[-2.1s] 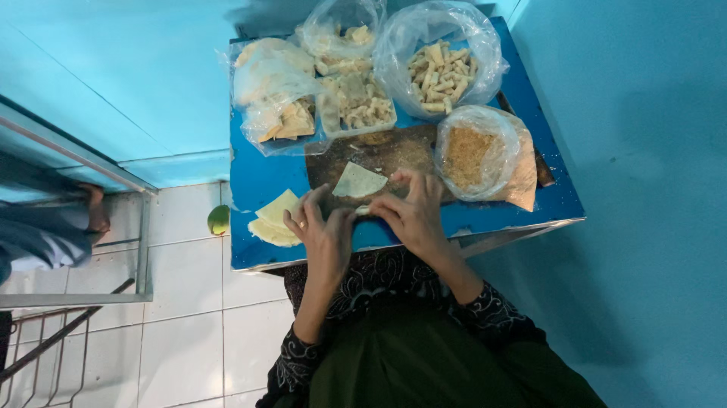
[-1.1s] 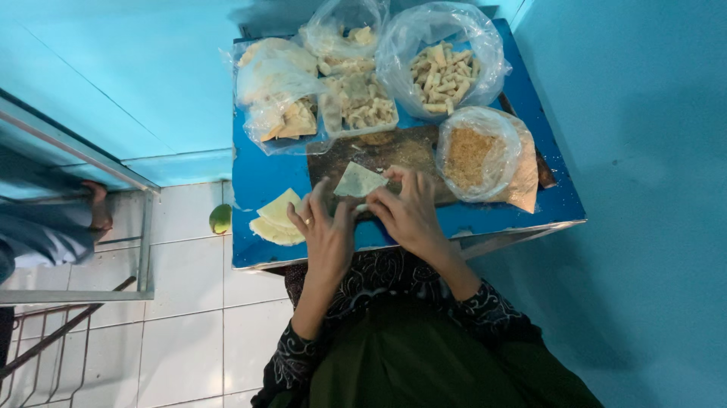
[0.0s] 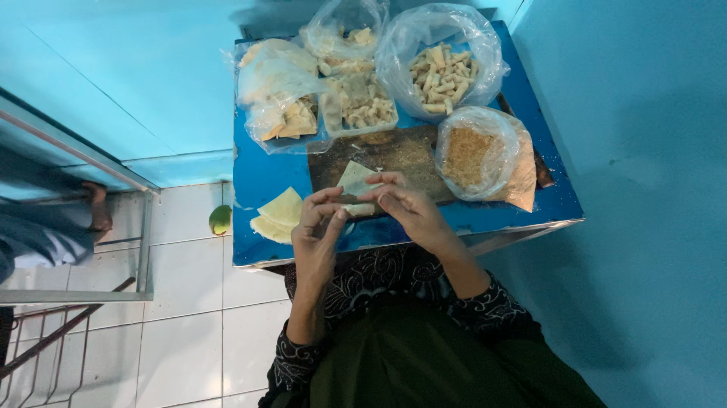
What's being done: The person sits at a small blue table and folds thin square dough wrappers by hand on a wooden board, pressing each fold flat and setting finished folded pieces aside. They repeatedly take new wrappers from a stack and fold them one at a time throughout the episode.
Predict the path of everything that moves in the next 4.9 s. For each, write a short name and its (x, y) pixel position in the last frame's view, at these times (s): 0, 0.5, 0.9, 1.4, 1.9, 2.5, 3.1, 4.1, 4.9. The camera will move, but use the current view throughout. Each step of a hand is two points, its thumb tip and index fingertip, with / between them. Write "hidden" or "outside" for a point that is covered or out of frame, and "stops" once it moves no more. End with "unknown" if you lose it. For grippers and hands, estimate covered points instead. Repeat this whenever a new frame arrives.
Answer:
small rolled dough wrapper: (359, 210) (412, 100) (446, 106) hidden hidden hidden hidden hidden hidden
loosely rolled dough wrapper: hidden hidden hidden hidden (447, 51) (357, 196) (359, 201) stops
left hand: (344, 214)/(346, 210) (337, 194)/(329, 175) (342, 189)/(333, 179) (330, 203)/(323, 190) (324, 211)/(319, 198) (346, 214)/(344, 208) (353, 214)/(350, 209) stops
right hand: (379, 198)/(364, 200) (426, 103)/(421, 98) (462, 121)/(460, 94) (434, 57)/(415, 50) (449, 53)/(436, 42) (359, 203)/(357, 182) (365, 213)/(370, 203) (370, 206)/(375, 201) (364, 209)/(368, 202)

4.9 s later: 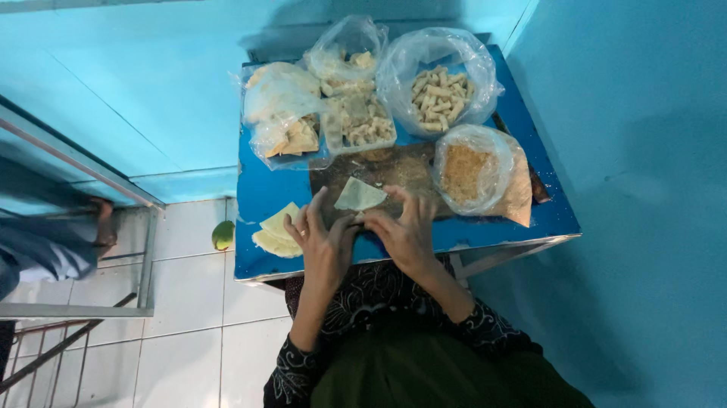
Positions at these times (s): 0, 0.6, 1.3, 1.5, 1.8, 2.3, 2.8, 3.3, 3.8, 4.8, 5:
loosely rolled dough wrapper: (358, 219) (358, 218) (379, 210) (382, 206) (420, 119) hidden hidden hidden hidden hidden hidden
left hand: (354, 228)/(350, 219) (348, 225)/(346, 218) (338, 216)/(332, 207) (336, 206)/(328, 199) (340, 203)/(331, 197) (343, 202)/(339, 197) (334, 208)/(325, 181) (336, 208)/(329, 180) (340, 205)/(335, 177) (347, 196)/(339, 167) (347, 201)/(343, 180)
right hand: (365, 224)/(369, 217) (366, 219)/(367, 211) (389, 214)/(382, 205) (390, 204)/(378, 208) (432, 130)/(427, 116) (457, 162)/(446, 144) (463, 185)/(444, 156) (377, 185)/(383, 172) (384, 192)/(392, 185) (374, 190)/(374, 182) (369, 193)/(370, 185)

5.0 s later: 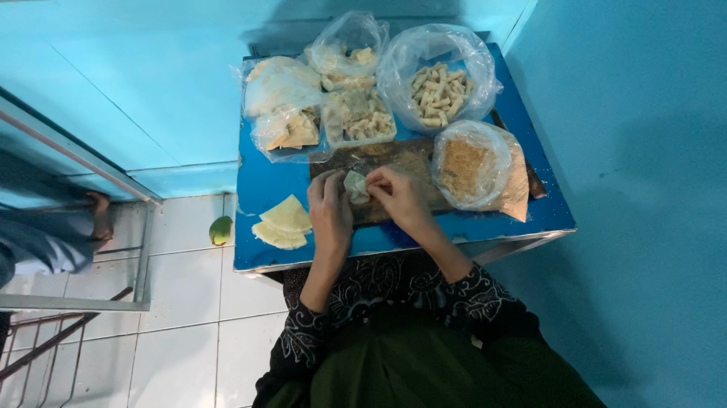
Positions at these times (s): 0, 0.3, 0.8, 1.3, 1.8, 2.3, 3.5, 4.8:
left hand: (346, 195)/(343, 175) (345, 201)/(349, 194) (347, 191)/(342, 186) (347, 192)/(343, 186) (349, 200)/(343, 196) (351, 204)/(349, 196) (350, 209)/(348, 200) (347, 206)/(342, 198)
right hand: (368, 188)/(369, 181) (365, 193)/(361, 186) (362, 188)/(368, 182) (365, 195)/(366, 184) (361, 199)/(365, 192) (372, 195)/(369, 183) (361, 200)/(366, 196) (363, 194)/(369, 191)

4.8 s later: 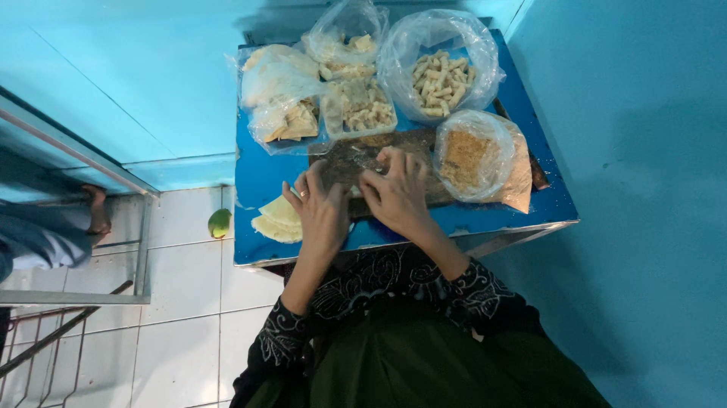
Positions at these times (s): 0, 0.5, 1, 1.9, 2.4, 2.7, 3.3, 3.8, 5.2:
thin pale dough wrapper: (354, 192) (352, 183) (351, 187) (385, 128) hidden hidden hidden hidden hidden
small stack of dough wrappers: (278, 211) (278, 211) (278, 211) (278, 211) (279, 206) (278, 187) (387, 145) (350, 181) (321, 206)
left hand: (347, 198)/(342, 190) (344, 171)/(333, 166) (354, 195)/(351, 181) (331, 193)/(323, 167) (242, 210)/(227, 196) (239, 210)/(229, 194) (331, 197)/(335, 190) (337, 193)/(347, 192) (294, 210)/(313, 213)
right hand: (363, 186)/(369, 183) (360, 185)/(363, 178) (362, 191)/(359, 181) (410, 130)/(409, 123) (294, 219)/(289, 210) (291, 194)/(290, 189) (399, 162)/(401, 154) (368, 187)/(366, 181) (372, 196)/(371, 192)

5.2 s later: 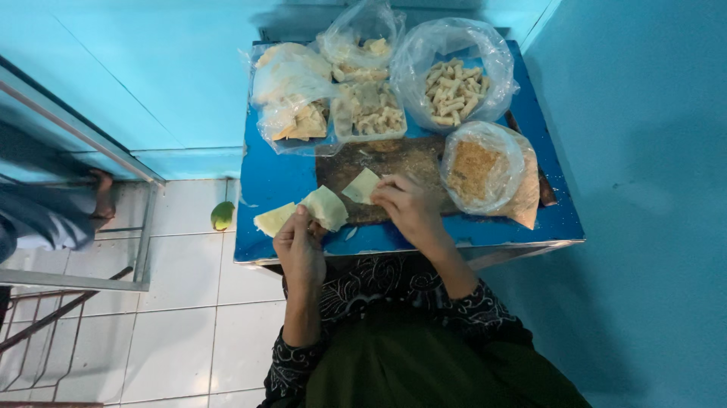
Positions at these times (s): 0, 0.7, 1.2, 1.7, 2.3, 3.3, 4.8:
small stack of dough wrappers: (325, 207) (346, 204) (369, 208) (325, 222) (329, 217) (369, 200) (378, 200)
thin pale dough wrapper: hidden (367, 195) (366, 192) (407, 171) (365, 191) (368, 185) (368, 185)
left hand: (297, 209)/(316, 213) (322, 204)/(339, 205) (351, 205)/(342, 173) (311, 218)/(316, 218) (323, 217)/(325, 216) (350, 200)/(348, 189) (361, 223)/(367, 200)
right hand: (376, 201)/(376, 196) (371, 190)/(369, 184) (381, 190)/(380, 184) (411, 164)/(411, 158) (373, 192)/(371, 178) (372, 192)/(372, 171) (403, 182)/(362, 169)

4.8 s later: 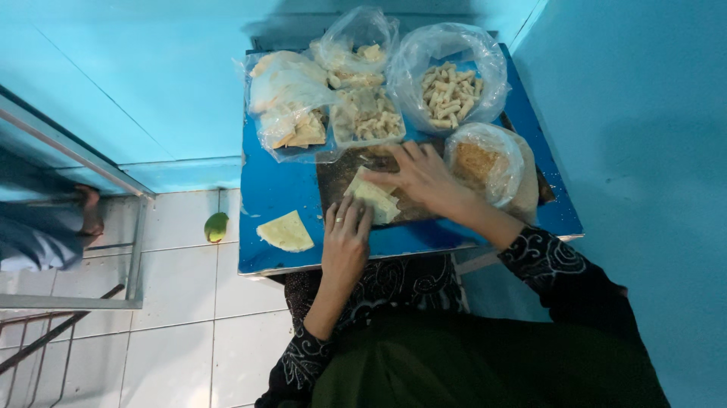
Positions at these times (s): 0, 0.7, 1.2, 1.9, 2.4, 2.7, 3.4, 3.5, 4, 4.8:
small stack of dough wrappers: (378, 204) (379, 204) (379, 204) (368, 202) (366, 204) (366, 204) (366, 204) (366, 204) (370, 205) (366, 212)
left hand: (361, 228)/(366, 205) (359, 227)/(367, 204) (359, 229)/(367, 204) (344, 225)/(356, 205) (336, 219)/(330, 210) (342, 217)/(336, 213) (342, 210)/(337, 207) (342, 209)/(338, 206) (346, 205)/(340, 203) (353, 209)/(347, 204)
right hand: (401, 185)/(360, 174) (405, 133)/(400, 132) (395, 187)/(363, 178) (407, 213)/(384, 200) (465, 192)/(442, 162) (459, 190)/(445, 162) (388, 185)/(393, 175) (365, 204)/(365, 193) (406, 206)/(393, 201) (373, 209)/(370, 200)

